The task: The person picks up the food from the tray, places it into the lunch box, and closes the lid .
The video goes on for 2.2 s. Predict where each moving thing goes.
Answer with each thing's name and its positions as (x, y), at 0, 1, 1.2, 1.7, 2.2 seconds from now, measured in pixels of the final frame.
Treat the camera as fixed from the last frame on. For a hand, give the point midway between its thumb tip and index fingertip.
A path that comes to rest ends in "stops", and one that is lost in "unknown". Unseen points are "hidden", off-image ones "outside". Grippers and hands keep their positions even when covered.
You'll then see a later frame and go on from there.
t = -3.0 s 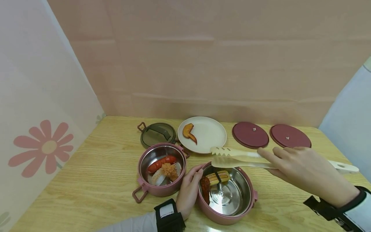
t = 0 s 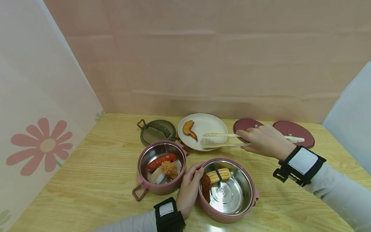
cream kitchen tongs: (235, 140) (234, 139) (233, 138) (231, 135) (225, 130)
right hand: (245, 143) (244, 140) (244, 140) (241, 138) (234, 133)

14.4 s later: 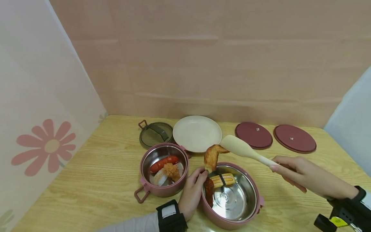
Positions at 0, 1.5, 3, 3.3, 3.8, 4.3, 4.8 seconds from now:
cream kitchen tongs: (264, 160) (273, 194) (274, 176) (273, 178) (274, 180) (271, 178) (271, 178)
toy chicken wing: (212, 156) (222, 198) (225, 199) stops
right hand: (283, 176) (290, 206) (286, 185) (284, 187) (283, 189) (280, 179) (254, 150)

